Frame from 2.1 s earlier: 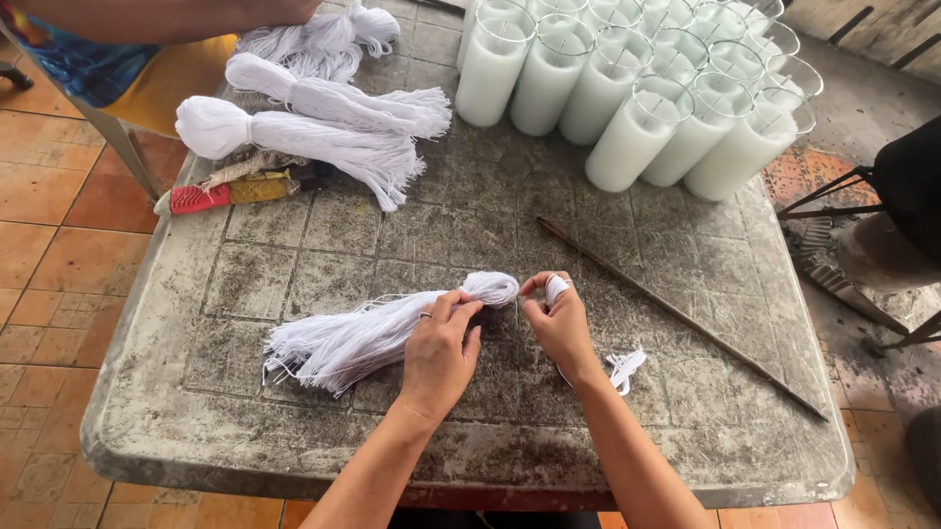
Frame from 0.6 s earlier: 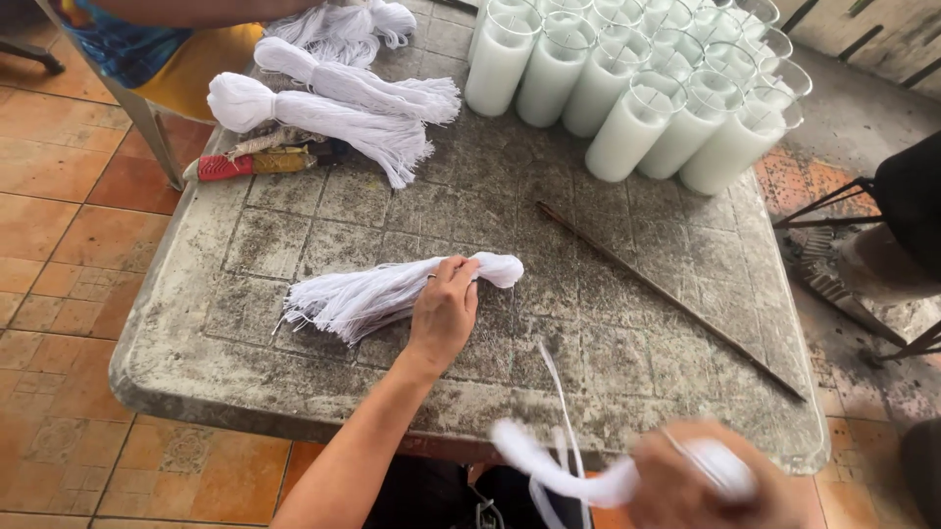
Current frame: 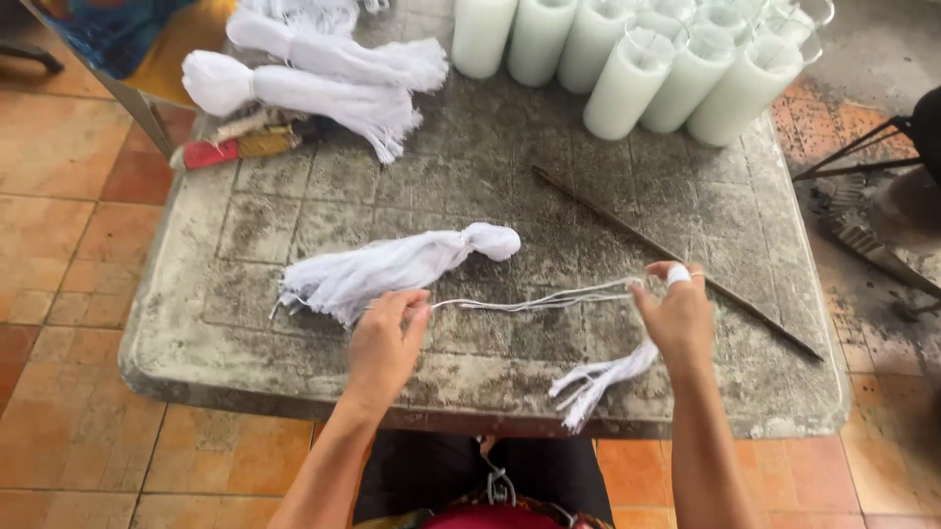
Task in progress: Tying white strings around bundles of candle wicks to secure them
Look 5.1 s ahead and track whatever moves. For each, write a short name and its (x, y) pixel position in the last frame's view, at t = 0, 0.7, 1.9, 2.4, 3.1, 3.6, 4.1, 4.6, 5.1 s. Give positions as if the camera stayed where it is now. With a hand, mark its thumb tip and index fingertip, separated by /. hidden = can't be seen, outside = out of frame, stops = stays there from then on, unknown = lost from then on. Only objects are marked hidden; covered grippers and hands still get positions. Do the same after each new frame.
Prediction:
small bunch of white wick strings: (635, 359) (595, 337) (607, 302) (592, 309) (607, 316) (800, 314) (676, 303) (665, 305) (609, 326)
left hand: (427, 311)/(429, 300) (449, 288)/(444, 293) (562, 293)/(566, 262) (431, 244)/(448, 257) (440, 314)/(448, 339) (409, 347)/(407, 372) (486, 345)/(474, 334) (525, 404)/(518, 380) (551, 362)/(536, 360)
right hand: (630, 289)/(643, 281) (497, 306)/(503, 303) (596, 263)/(593, 284) (573, 272)/(570, 280) (656, 249)/(636, 234) (904, 275)/(900, 262) (636, 302)/(623, 290) (615, 302)/(614, 298) (557, 335)/(556, 339)

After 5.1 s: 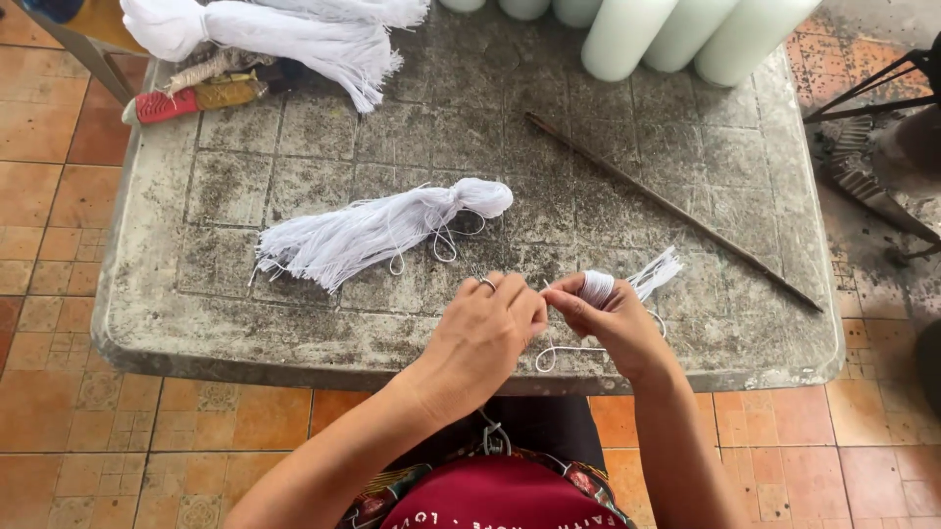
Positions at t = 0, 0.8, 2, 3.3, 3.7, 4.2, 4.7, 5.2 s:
small bunch of white wick strings: (606, 287) (601, 297) (653, 270) (514, 266) (515, 238) (545, 308) (569, 278) (544, 326)
left hand: (543, 326)/(529, 324) (550, 304)/(546, 306) (538, 300)/(537, 259) (469, 282)/(464, 292) (442, 308)/(454, 312) (489, 289)/(488, 281) (551, 332)/(555, 359) (517, 274)/(506, 281)
right hand: (550, 298)/(549, 301) (547, 316)/(545, 314) (591, 270)/(596, 267) (485, 309)/(469, 289) (460, 266)/(463, 260) (513, 290)/(515, 289) (531, 259)/(534, 263) (527, 282)/(534, 279)

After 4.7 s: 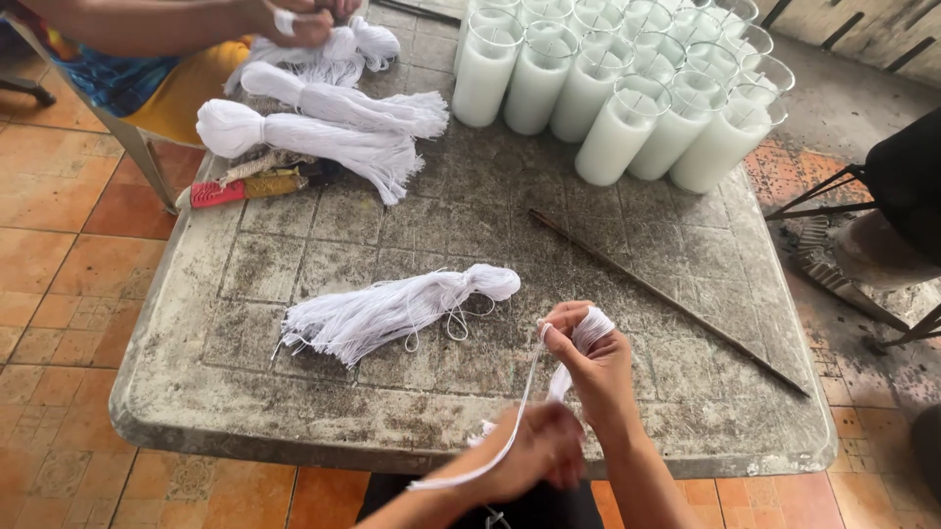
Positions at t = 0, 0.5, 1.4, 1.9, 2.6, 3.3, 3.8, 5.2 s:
small bunch of white wick strings: (579, 350) (557, 393) (560, 409) (565, 410) (553, 409) (563, 400) (568, 370) (566, 391)
left hand: (563, 399)/(567, 426) (533, 345)/(523, 351) (514, 338)/(518, 348) (515, 331)/(519, 344) (514, 322)/(512, 334) (527, 358)/(524, 348) (554, 374)/(543, 360) (526, 344)/(509, 346)
right hand: (545, 332)/(548, 336) (541, 353)/(547, 350) (555, 345)/(539, 358) (533, 371)/(524, 360) (538, 355)/(530, 358) (542, 362)/(542, 366) (591, 330)/(545, 311) (536, 351)/(534, 327)

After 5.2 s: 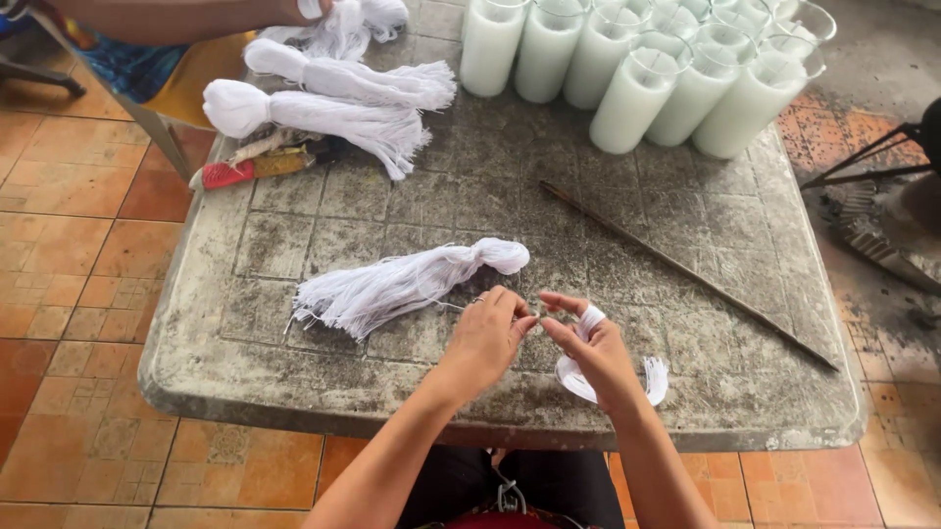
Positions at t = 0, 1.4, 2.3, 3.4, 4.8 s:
small bunch of white wick strings: (576, 367) (643, 339) (639, 349) (629, 351) (643, 339)
left hand: (536, 319)/(519, 321) (397, 270)/(403, 259) (476, 226)/(492, 211) (577, 356)/(566, 347) (470, 321)/(477, 310)
right hand: (546, 326)/(545, 302) (731, 295)/(731, 282) (729, 300)/(720, 300) (578, 351)/(577, 350) (714, 290)/(711, 290)

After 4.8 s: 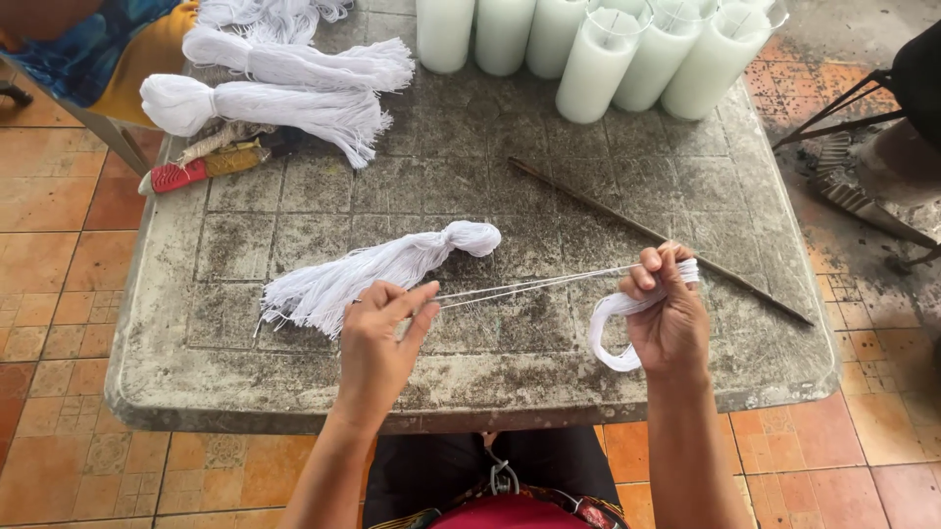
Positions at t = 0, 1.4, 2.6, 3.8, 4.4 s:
small bunch of white wick strings: (609, 309) (524, 338) (537, 345) (540, 337) (542, 347)
left hand: (430, 307)/(437, 295) (467, 331)/(464, 320) (498, 316)/(502, 318) (502, 304)/(502, 307) (481, 295)/(479, 300)
right hand: (674, 252)/(671, 252) (487, 333)/(489, 325) (510, 320)/(513, 319) (517, 314)/(515, 314) (521, 315)/(521, 319)

